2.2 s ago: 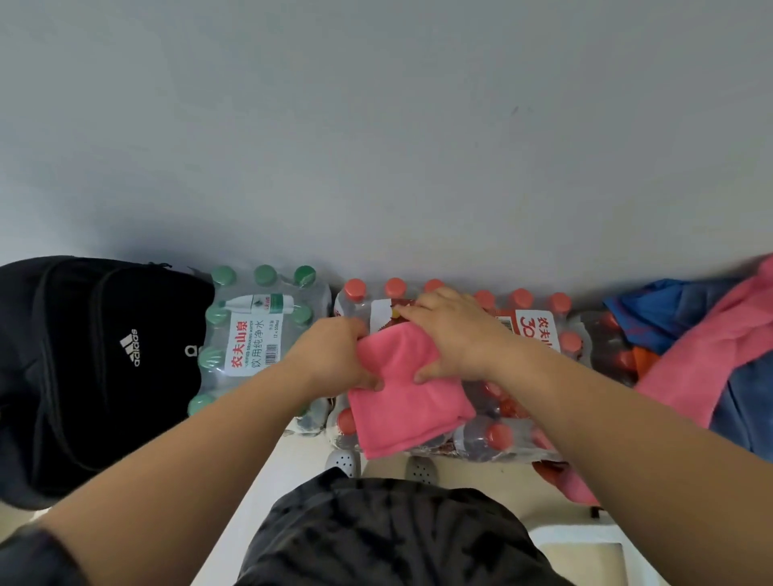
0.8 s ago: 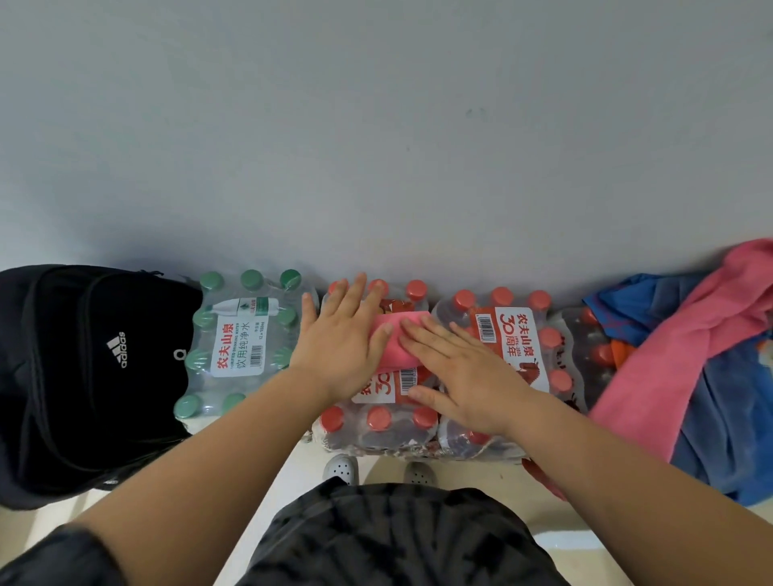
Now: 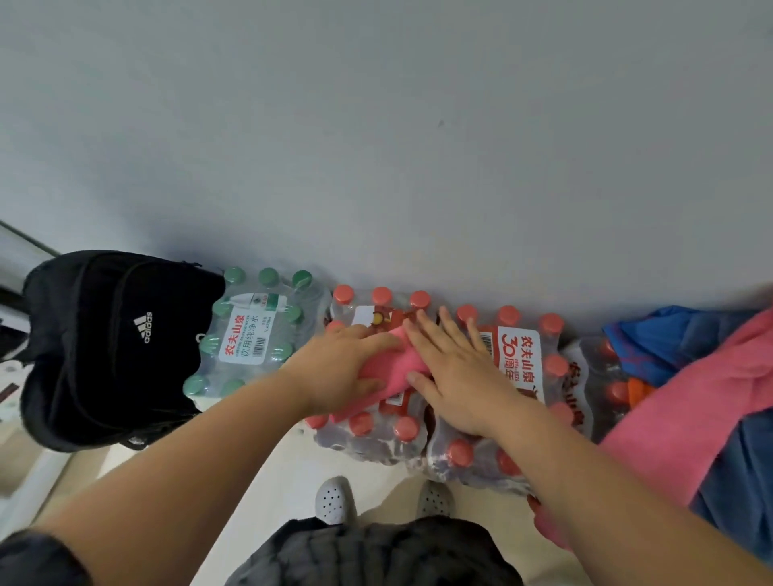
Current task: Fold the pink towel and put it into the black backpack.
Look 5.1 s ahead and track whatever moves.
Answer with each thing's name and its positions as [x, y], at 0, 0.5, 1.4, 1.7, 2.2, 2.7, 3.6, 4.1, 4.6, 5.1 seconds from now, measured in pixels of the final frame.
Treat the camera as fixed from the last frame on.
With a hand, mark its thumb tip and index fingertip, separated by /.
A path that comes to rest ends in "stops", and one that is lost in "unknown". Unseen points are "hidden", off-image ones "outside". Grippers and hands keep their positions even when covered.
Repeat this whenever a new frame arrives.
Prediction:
pink towel: [386, 372] [264, 424] outside [25, 390] [156, 317] [197, 317] hidden hidden hidden hidden
pink towel: [694, 417] [694, 417] [694, 417] [694, 417] [694, 417] [694, 417] [694, 417] [694, 417] [694, 417] [723, 432]
left hand: [382, 381]/[404, 336] [265, 417]/[274, 366] outside [23, 394]/[47, 359] [147, 327]/[166, 297] [192, 329]/[205, 300] [42, 366]/[42, 316] [379, 426]/[395, 382] [610, 417]/[618, 373] outside
right hand: [406, 368]/[407, 315] [288, 388]/[286, 336] [30, 382]/[51, 314] [91, 346]/[98, 274] [93, 342]/[93, 273] [121, 342]/[130, 273] [118, 401]/[142, 335] [431, 492]/[466, 447] [629, 492]/[677, 464] outside

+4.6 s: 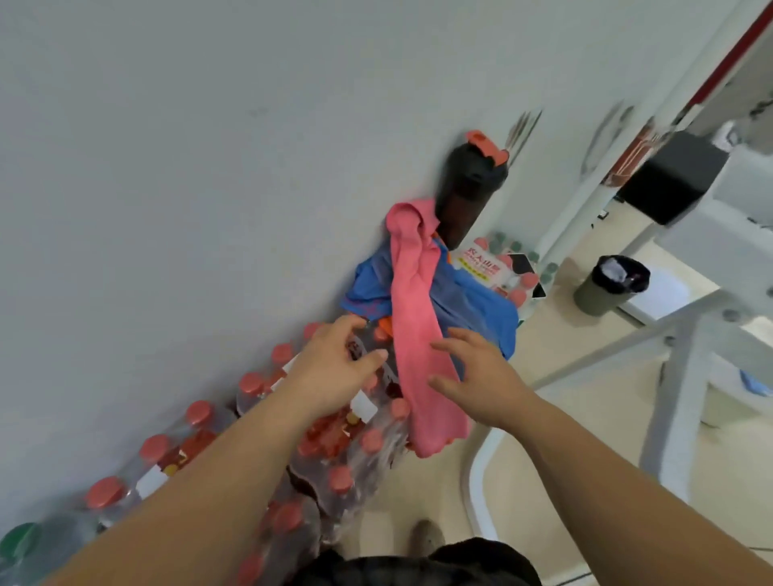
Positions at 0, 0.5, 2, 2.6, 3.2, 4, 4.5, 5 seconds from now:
pink towel: [418, 320] [407, 325] outside outside [267, 483] [267, 468] [262, 471] [276, 447]
left hand: [385, 352]/[368, 324] [402, 237]/[395, 222] outside outside [96, 488]/[83, 508] [249, 473]/[183, 456] [215, 501]/[160, 485] outside
right hand: [428, 380]/[430, 342] [423, 265]/[416, 229] [343, 529]/[328, 543] [413, 477]/[409, 482] [368, 310]/[361, 319] [288, 437]/[271, 380] [289, 427]/[274, 373] outside/[121, 568]

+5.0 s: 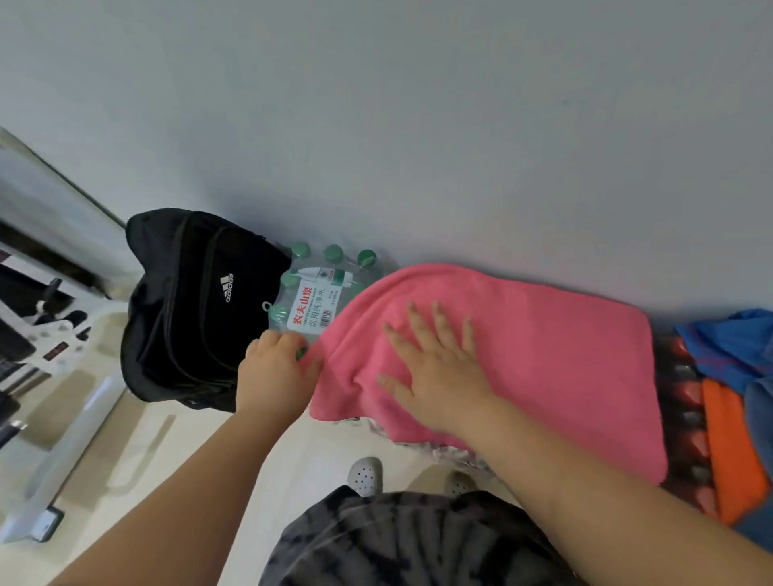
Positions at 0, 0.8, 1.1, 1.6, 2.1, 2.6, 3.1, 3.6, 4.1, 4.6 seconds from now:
pink towel: [495, 362] [445, 357] [444, 358] [444, 358] [405, 348] [426, 355] [430, 357] [377, 341] [420, 356] [523, 356]
left hand: [317, 349]/[303, 355] [313, 355]/[308, 353] [299, 361]/[310, 348] [289, 362]/[307, 364] [270, 323]/[267, 324] [285, 348]/[280, 346] [285, 360]/[279, 360] [249, 344]/[247, 347] [298, 370]/[318, 346] [542, 413]/[569, 386]
right hand: [381, 372]/[388, 318] [347, 330]/[343, 284] [335, 338]/[334, 323] [317, 338]/[322, 313] [305, 280]/[305, 284] [319, 336]/[336, 317] [313, 309]/[324, 316] [294, 220]/[289, 227] [373, 230]/[361, 233] [581, 257]/[583, 251]

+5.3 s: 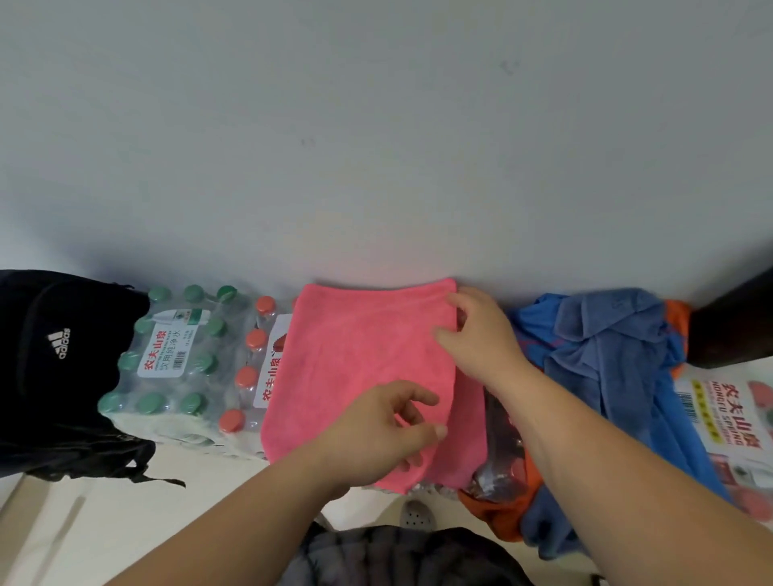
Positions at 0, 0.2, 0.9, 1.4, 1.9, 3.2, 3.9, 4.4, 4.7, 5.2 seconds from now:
pink towel: [368, 375] [375, 381] [375, 377] [286, 369] [200, 367] [212, 367] [228, 369] [235, 375] [226, 384] [227, 396]
left hand: [439, 429]/[438, 404] [382, 408]/[383, 402] [272, 448]/[262, 459] [179, 435]/[176, 425] [90, 416]/[89, 405] [261, 440]/[251, 441] [307, 444]/[298, 449] [214, 405]/[194, 355] [187, 435]/[191, 395] [161, 376]/[166, 356]
right hand: [435, 332]/[444, 297] [410, 369]/[426, 323] [274, 351]/[283, 325] [201, 324]/[237, 285] [135, 360]/[156, 318] [275, 354]/[284, 320] [310, 359]/[320, 322] [249, 401]/[267, 347] [242, 414]/[267, 360] [294, 362]/[320, 346]

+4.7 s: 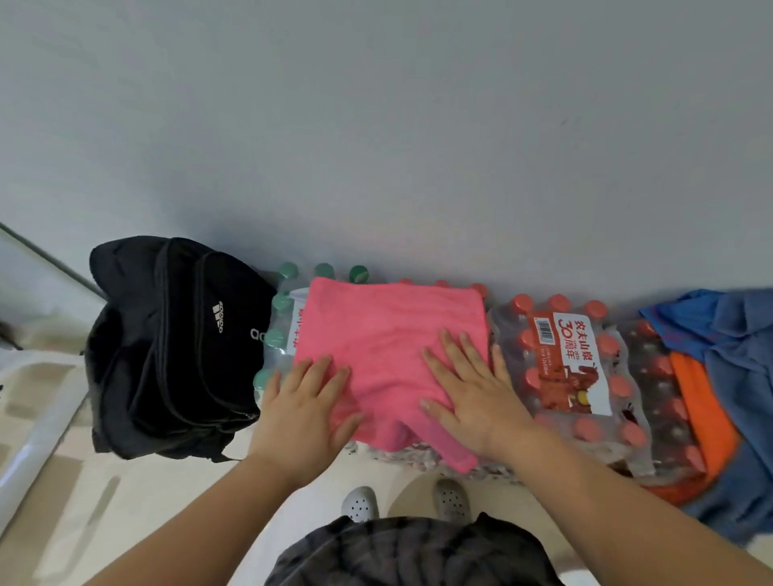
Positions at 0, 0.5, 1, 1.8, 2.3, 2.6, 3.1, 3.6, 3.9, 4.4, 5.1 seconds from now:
pink towel: [389, 365] [392, 377] [392, 381] [365, 404] [368, 412] [378, 371] [382, 313] [378, 335] stops
left hand: [360, 415]/[343, 376] [323, 355]/[318, 334] [318, 319]/[320, 316] [277, 353]/[261, 347] [284, 324]/[288, 322] [302, 293]/[301, 296] [306, 232]/[311, 224] [287, 359]/[297, 348] [299, 373]/[299, 374] [353, 336]/[337, 292] [320, 340]/[319, 303]
right hand: [421, 395]/[425, 343] [469, 346]/[479, 331] [473, 333]/[478, 321] [515, 386]/[514, 382] [486, 352]/[480, 348] [481, 309]/[478, 311] [481, 251]/[478, 247] [473, 369]/[470, 362] [468, 390]/[468, 379] [383, 326]/[396, 286] [367, 338]/[392, 290]

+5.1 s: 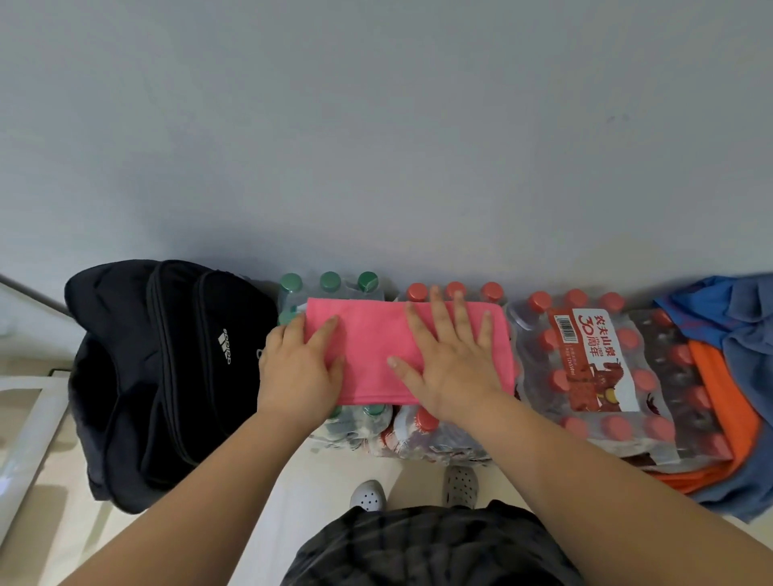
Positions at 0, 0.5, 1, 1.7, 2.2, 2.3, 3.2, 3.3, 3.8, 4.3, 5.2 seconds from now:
pink towel: [401, 352] [404, 352] [405, 354] [473, 347] [488, 348] [490, 349] [472, 359] [476, 365] [475, 372] [458, 371] [470, 364]
left hand: [337, 358]/[331, 318] [335, 351]/[334, 319] [325, 359]/[340, 313] [460, 334]/[469, 276] [477, 349]/[483, 315] [476, 356]/[466, 309] [457, 384]/[404, 346] [457, 377]/[403, 342] [449, 377]/[435, 360] [434, 370]/[432, 326] [441, 402]/[445, 361]
right hand: [392, 354]/[411, 299] [385, 361]/[403, 309] [385, 359]/[405, 308] [500, 339]/[486, 318] [523, 363]/[504, 369] [528, 363]/[507, 364] [510, 379]/[487, 325] [517, 394]/[496, 336] [488, 360]/[472, 306] [476, 373]/[468, 324] [505, 400]/[491, 375]

